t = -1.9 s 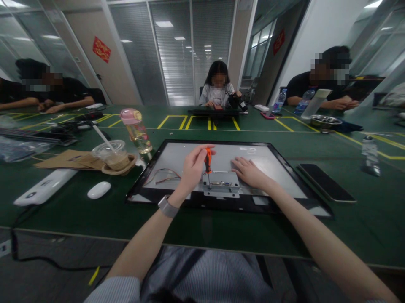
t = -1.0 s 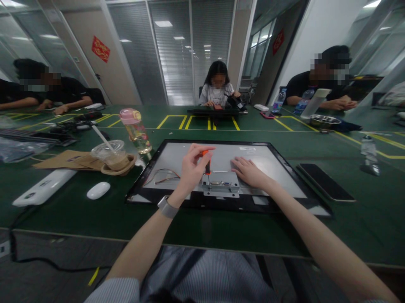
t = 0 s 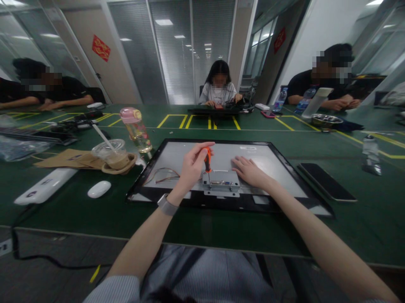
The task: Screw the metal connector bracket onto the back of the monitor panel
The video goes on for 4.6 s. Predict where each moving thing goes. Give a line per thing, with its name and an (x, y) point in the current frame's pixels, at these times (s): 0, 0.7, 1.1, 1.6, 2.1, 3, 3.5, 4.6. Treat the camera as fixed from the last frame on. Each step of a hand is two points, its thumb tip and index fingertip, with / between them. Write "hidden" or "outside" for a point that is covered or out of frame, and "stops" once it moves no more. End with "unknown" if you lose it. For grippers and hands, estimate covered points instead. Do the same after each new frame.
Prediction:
left hand: (207, 149)/(215, 146) (207, 150)/(216, 150) (210, 151)/(217, 150) (211, 151)/(215, 151) (209, 151)/(215, 150) (215, 154)/(216, 153) (213, 153)/(214, 152) (210, 150)/(213, 152)

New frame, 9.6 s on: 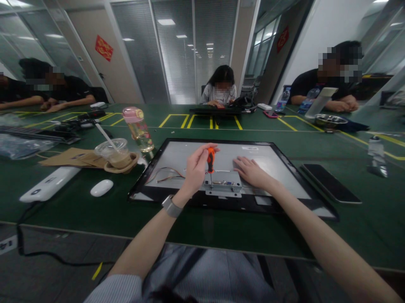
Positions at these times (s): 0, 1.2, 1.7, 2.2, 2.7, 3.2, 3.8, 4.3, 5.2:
left hand: (208, 148)/(217, 147) (210, 150)/(218, 151) (211, 150)/(216, 151) (209, 148)/(215, 150) (208, 148)/(216, 149) (210, 149)/(216, 152) (205, 150)/(216, 147) (217, 155)/(219, 154) (213, 152)/(220, 149)

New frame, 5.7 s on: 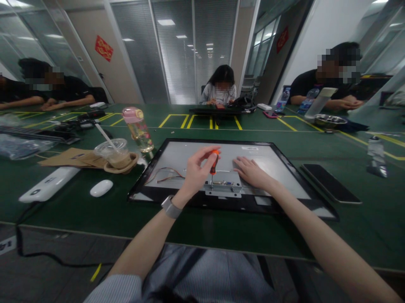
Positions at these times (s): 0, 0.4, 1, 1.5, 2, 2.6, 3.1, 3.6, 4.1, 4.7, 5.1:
left hand: (216, 154)/(222, 150) (212, 153)/(220, 149) (216, 155)/(222, 150) (210, 152)/(215, 146) (206, 150)/(214, 146) (210, 151)/(215, 145) (208, 150)/(213, 143) (213, 156)/(221, 145) (216, 157)/(223, 150) (216, 155)/(221, 146) (215, 161)/(217, 143)

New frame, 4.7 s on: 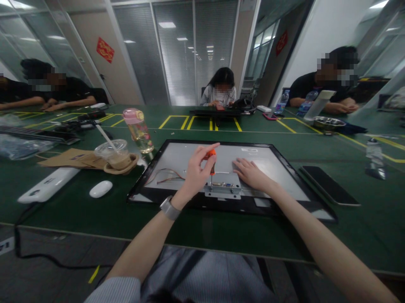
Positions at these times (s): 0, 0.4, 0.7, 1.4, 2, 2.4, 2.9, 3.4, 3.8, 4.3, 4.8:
orange and black screwdriver: (212, 166) (210, 163) (217, 163) (224, 168) (230, 171) (230, 170) (228, 170) (230, 171) (227, 170) (229, 171) (229, 173)
left hand: (216, 157)/(220, 148) (214, 162)/(217, 145) (219, 159)/(212, 144) (226, 167)/(223, 150) (232, 172)/(233, 155) (232, 171)/(234, 155) (227, 166)/(230, 155) (230, 167)/(232, 156) (226, 163)/(229, 153) (228, 165)/(231, 154) (231, 167)/(233, 160)

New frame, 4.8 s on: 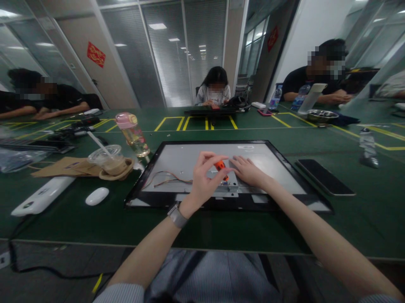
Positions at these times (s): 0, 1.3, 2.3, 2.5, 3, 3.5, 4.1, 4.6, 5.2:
left hand: (226, 166)/(228, 159) (215, 158)/(221, 148) (216, 159)/(225, 152) (221, 161)/(226, 153) (218, 160)/(226, 152) (219, 161)/(228, 152) (220, 161)/(225, 151) (215, 158)/(226, 154) (220, 160)/(223, 157)

